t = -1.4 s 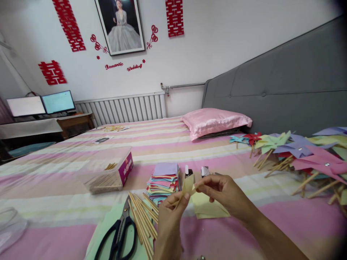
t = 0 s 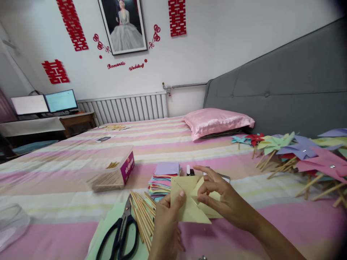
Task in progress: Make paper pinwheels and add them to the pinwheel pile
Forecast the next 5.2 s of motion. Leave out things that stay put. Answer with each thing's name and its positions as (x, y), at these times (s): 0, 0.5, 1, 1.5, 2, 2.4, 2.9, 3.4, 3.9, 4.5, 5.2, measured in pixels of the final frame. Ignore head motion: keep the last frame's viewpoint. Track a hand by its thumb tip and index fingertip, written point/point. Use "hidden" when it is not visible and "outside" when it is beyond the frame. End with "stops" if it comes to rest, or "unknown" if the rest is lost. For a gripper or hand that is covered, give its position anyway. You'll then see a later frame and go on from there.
yellow paper pinwheel: (189, 198) (192, 201) (192, 201) (189, 194) (194, 199) (197, 203) (181, 198) (179, 197) (182, 195) (185, 194) (187, 195)
left hand: (186, 189)/(190, 189) (191, 193)/(195, 192) (194, 196)/(193, 195) (187, 192)/(186, 186) (192, 196)/(193, 190) (197, 198)/(195, 193) (182, 193)/(180, 188) (181, 193)/(182, 190) (185, 192)/(185, 188) (188, 193)/(187, 188) (191, 194)/(191, 194)
right hand: (199, 196)/(202, 204) (199, 197)/(203, 205) (197, 200)/(205, 208) (195, 192)/(194, 177) (199, 193)/(196, 179) (198, 197)/(195, 180) (203, 190)/(197, 184) (192, 211)/(187, 209) (189, 198)/(194, 203) (190, 193)/(197, 200) (191, 191)/(203, 198)

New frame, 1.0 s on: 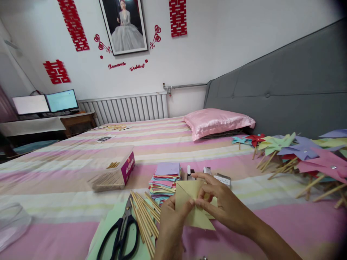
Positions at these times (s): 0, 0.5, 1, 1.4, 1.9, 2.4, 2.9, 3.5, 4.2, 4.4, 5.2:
yellow paper pinwheel: (193, 201) (190, 194) (195, 199) (197, 203) (182, 198) (180, 197) (182, 195) (186, 194) (188, 195) (188, 196) (196, 204)
left hand: (195, 196)/(194, 195) (188, 192)/(187, 186) (193, 196)/(194, 190) (198, 198)/(196, 193) (183, 193)/(181, 188) (182, 193)/(182, 190) (186, 192)/(186, 188) (189, 193)/(187, 188) (192, 194)/(192, 194) (192, 194)/(192, 194) (193, 194)/(198, 193)
right hand: (198, 200)/(206, 208) (196, 192)/(195, 177) (200, 193)/(196, 179) (199, 197)/(196, 181) (204, 190)/(198, 184) (193, 211)/(188, 209) (190, 198)/(195, 203) (190, 193)/(198, 200) (192, 191)/(204, 198) (192, 191)/(204, 196) (197, 195)/(207, 191)

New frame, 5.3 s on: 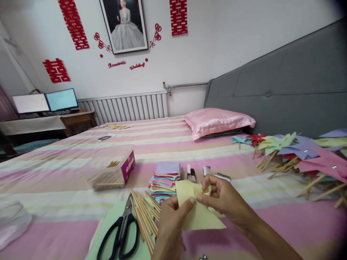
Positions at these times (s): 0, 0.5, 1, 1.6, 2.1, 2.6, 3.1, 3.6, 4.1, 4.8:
yellow paper pinwheel: (197, 204) (195, 205) (189, 200) (181, 196) (182, 192) (185, 190) (186, 190) (186, 192) (197, 200) (201, 203)
left hand: (196, 196)/(199, 195) (194, 197)/(196, 196) (188, 194)/(189, 192) (180, 190)/(181, 190) (183, 191)/(183, 191) (186, 191)/(186, 188) (191, 193)/(187, 190) (186, 193)/(186, 195) (198, 199)/(199, 206) (203, 205)/(209, 208)
right hand: (197, 196)/(207, 191) (197, 193)/(198, 185) (205, 178)/(207, 168) (192, 214)/(184, 209) (188, 200)/(190, 204) (189, 194)/(194, 198) (190, 192)/(193, 199) (202, 180)/(207, 185) (204, 187)/(199, 186) (206, 192)/(199, 192)

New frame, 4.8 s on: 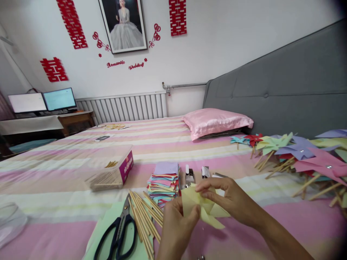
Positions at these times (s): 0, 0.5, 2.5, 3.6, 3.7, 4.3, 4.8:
yellow paper pinwheel: (199, 203) (201, 204) (205, 215) (194, 196) (193, 196) (190, 199) (180, 197)
left hand: (201, 205)/(207, 208) (202, 207)/(202, 219) (207, 215)/(204, 217) (193, 194)/(193, 198) (194, 197)/(194, 200) (190, 196)/(190, 201) (178, 193)/(177, 195)
right hand: (203, 192)/(197, 193) (205, 196)/(199, 199) (209, 216)/(199, 198) (196, 194)/(193, 181) (197, 195)/(194, 181) (194, 195)/(194, 177) (195, 215)/(183, 213)

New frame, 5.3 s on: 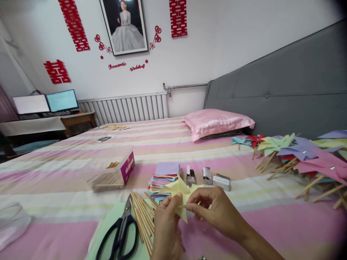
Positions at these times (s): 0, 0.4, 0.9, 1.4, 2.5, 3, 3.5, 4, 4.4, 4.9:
yellow paper pinwheel: (182, 194) (183, 192) (186, 190) hidden (176, 190) stops
small silver thumbtack: (204, 230) (204, 230) (204, 230) (204, 230) (202, 233) (198, 229) (195, 226) (192, 223) (192, 220) (191, 216)
left hand: (183, 194)/(182, 198) (184, 194)/(185, 198) (189, 192)/(189, 196) unknown
right hand: (188, 206)/(187, 210) (189, 195)/(191, 200) (189, 195)/(193, 201) (194, 198)/(197, 201) (201, 249)/(197, 252) (201, 209)/(201, 213) (206, 205)/(202, 205) (197, 224)/(190, 224) (200, 217)/(192, 218) (198, 221)/(191, 220)

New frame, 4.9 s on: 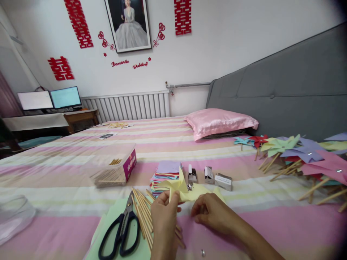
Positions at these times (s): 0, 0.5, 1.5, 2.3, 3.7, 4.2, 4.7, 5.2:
yellow paper pinwheel: (178, 187) (178, 187) (178, 188) (178, 187) (178, 187) (180, 187) (186, 188) (187, 187)
left hand: (179, 190)/(180, 194) (179, 191)/(181, 194) (179, 191)/(181, 194) (179, 191)/(181, 194) (179, 190)/(181, 194) (182, 190)/(183, 195) (191, 193)/(192, 197) (192, 195)/(192, 200)
right hand: (199, 219)/(192, 217) (196, 215)/(191, 213) (198, 213)/(188, 219) (198, 214)/(190, 220) (198, 214)/(193, 219) (200, 187)/(201, 190) (193, 195)/(191, 196) (194, 194)/(192, 196)

